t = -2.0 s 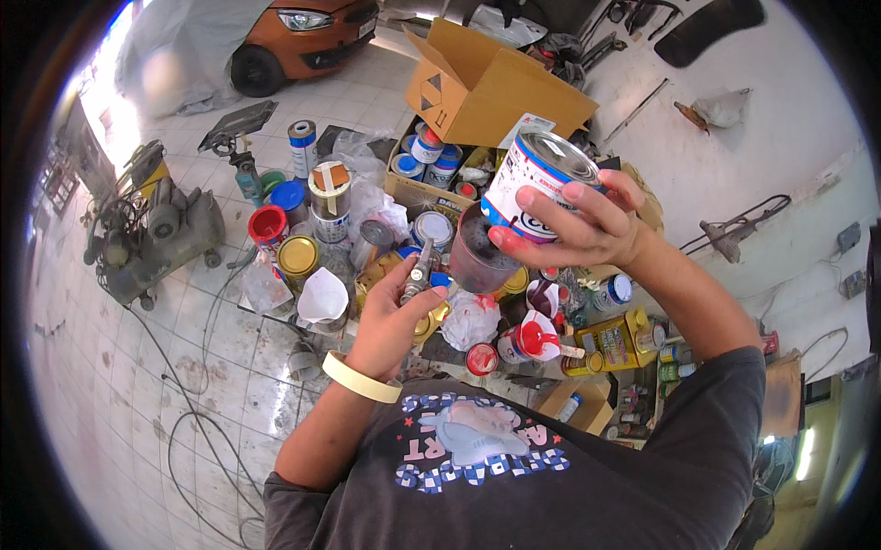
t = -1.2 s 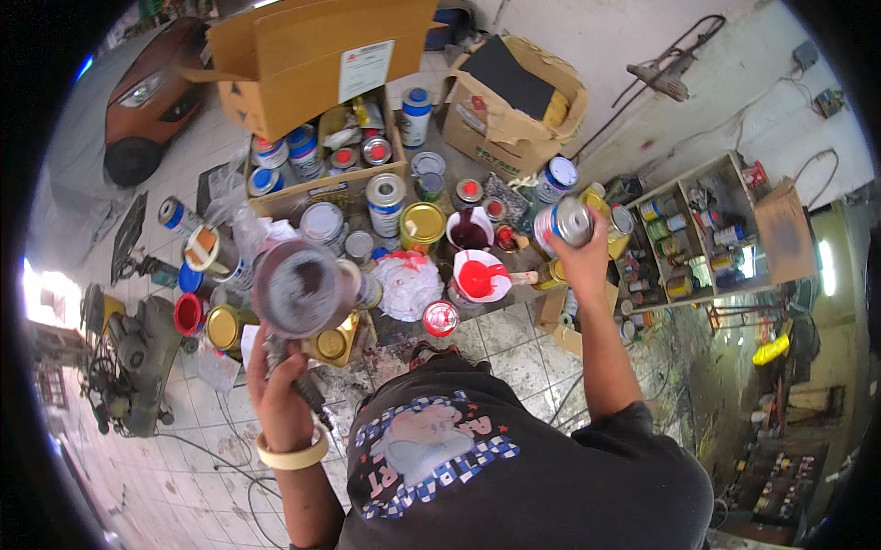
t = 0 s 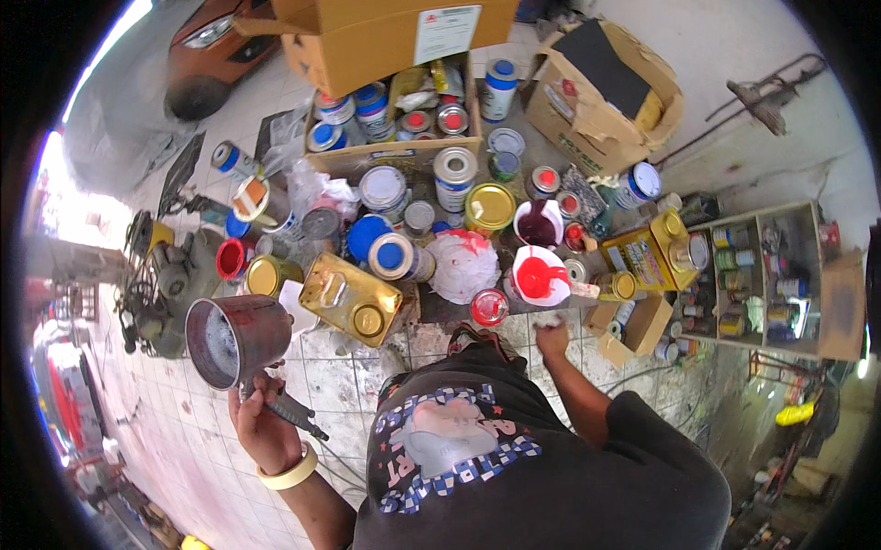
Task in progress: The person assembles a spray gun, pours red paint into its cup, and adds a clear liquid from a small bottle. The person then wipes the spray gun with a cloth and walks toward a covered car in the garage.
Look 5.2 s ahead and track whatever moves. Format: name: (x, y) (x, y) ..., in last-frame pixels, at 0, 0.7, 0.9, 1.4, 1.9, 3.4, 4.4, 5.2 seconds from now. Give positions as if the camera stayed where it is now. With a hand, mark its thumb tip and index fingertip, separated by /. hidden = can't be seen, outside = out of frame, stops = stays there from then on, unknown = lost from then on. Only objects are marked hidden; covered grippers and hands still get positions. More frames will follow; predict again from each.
spray gun with paint cup: (251, 360) (235, 453) (248, 464) (266, 456) (235, 369) (300, 398) (321, 390) (328, 409)
round translucent spray cup lid: hidden hidden hidden hidden hidden hidden (310, 392) (311, 418)
left hand: (256, 395)/(248, 371) (250, 479)/(235, 458) (256, 482)/(251, 476) (264, 475)/(260, 455) (232, 390)/(233, 373) (303, 430)/(282, 406) (316, 427)/(294, 394) (324, 436)/(305, 404)
right hand: (533, 325)/(554, 314) (432, 248)/(425, 232) (435, 247)/(428, 229) (463, 233)/(460, 213) (467, 314)/(480, 301) (469, 249)/(469, 254) (359, 411)/(336, 414) (342, 428)/(336, 404)

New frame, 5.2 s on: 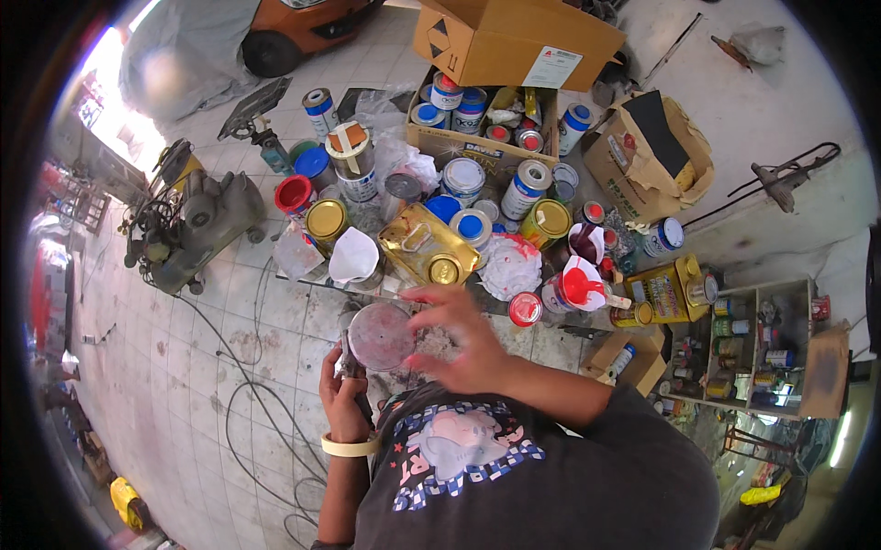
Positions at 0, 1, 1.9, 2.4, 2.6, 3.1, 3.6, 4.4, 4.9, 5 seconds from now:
spray gun with paint cup: (369, 353) (325, 372) (348, 395) (355, 345) (355, 344) (350, 337) (348, 349) (324, 389) (232, 467) (247, 473)
white and blue can with blue cap: (472, 230) (522, 225) (605, 180) stops
round translucent spray cup lid: (381, 335) (307, 354) (316, 387) (357, 322) (351, 319) (347, 313) hidden hidden hidden hidden
white cloth with red stains: (509, 265) (509, 265) (509, 265) (509, 261) (505, 263) (536, 205) (351, 321) (287, 377) (188, 477) (195, 478)
left hand: (358, 379)/(342, 344) (323, 402)/(309, 376) (355, 421)/(338, 403) (354, 377)/(331, 353) (351, 383)/(334, 354) (350, 374)/(330, 347) (363, 361)/(338, 336) (339, 394)/(316, 385) (249, 470)/(226, 461) (256, 477)/(241, 467)
right hand: (410, 356)/(419, 325) (496, 249)/(528, 220) (590, 186)/(617, 186) (492, 277)/(501, 246) (497, 268)/(497, 256) (562, 191)/(552, 180) (356, 349)/(342, 309) (318, 391)/(279, 368) (225, 479)/(194, 475) (226, 484)/(202, 479)

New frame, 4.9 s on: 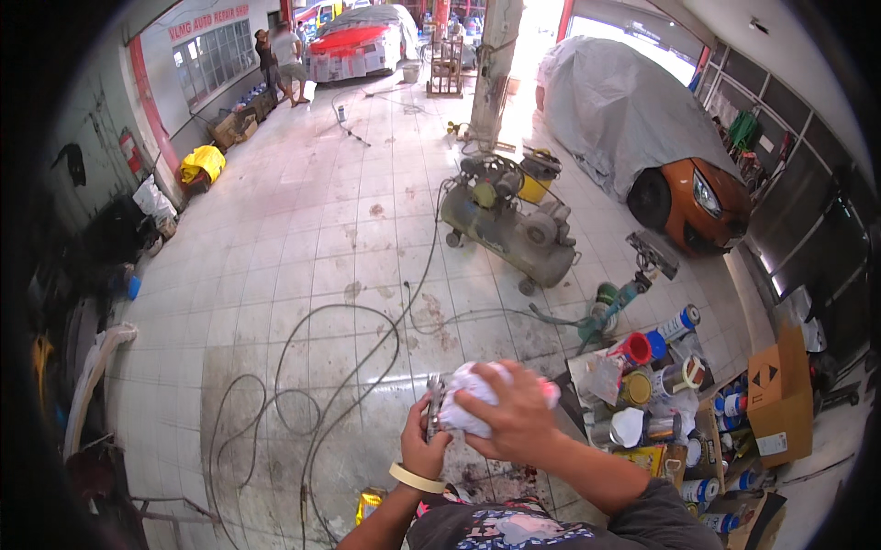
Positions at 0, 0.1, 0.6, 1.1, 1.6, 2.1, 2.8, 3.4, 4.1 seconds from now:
spray gun with paint cup: (434, 406) (412, 412) (291, 358) (319, 357) (310, 218) (329, 209) (306, 162) (297, 147) (307, 120)
round translucent spray cup lid: hidden hidden hidden hidden hidden hidden (316, 153) (298, 136) hidden
white cloth with red stains: (475, 397) (451, 392) (347, 366) (346, 338) (353, 271) (346, 213) (343, 175) (333, 164) (320, 131)
left hand: (448, 430)/(434, 395) (418, 426)/(411, 401) (312, 391)/(287, 355) (326, 366)/(313, 345) (332, 237)/(311, 221) (335, 213)/(328, 210) (297, 171)/(295, 171) (291, 150)/(293, 151) (305, 122)/(305, 121)
right hand: (470, 430)/(461, 393) (437, 418)/(428, 386) (316, 390)/(287, 352) (322, 334)/(308, 309) (345, 219)/(331, 199) (336, 182)/(336, 174) (319, 139)/(312, 144) (325, 130)/(333, 125) (307, 97)/(314, 100)

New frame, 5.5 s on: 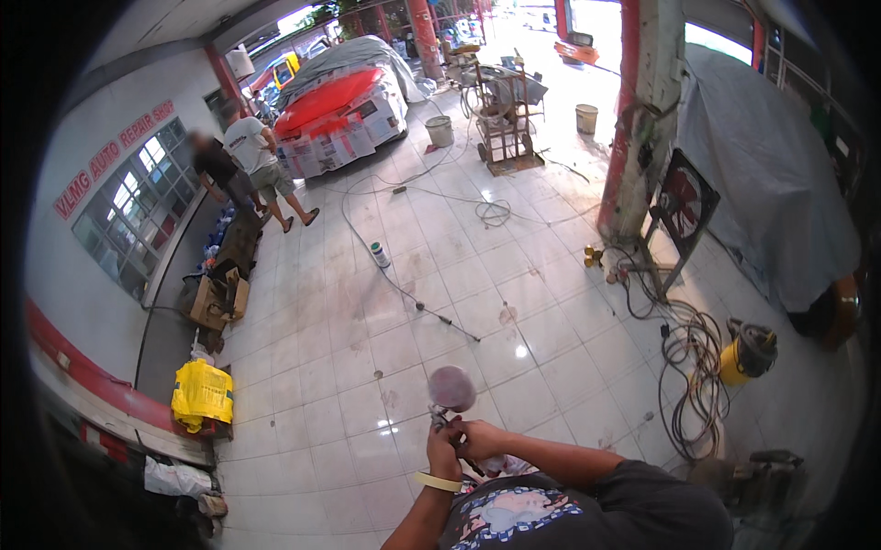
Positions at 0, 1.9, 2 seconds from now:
spray gun with paint cup: (446, 408) (497, 239) (500, 242)
round translucent spray cup lid: (450, 386) (517, 229) (521, 233)
left hand: (452, 429)/(451, 417) (356, 163)/(357, 154) (375, 179)/(375, 173)
right hand: (454, 453)/(453, 434) (483, 256)/(487, 254) (483, 258)/(489, 256)

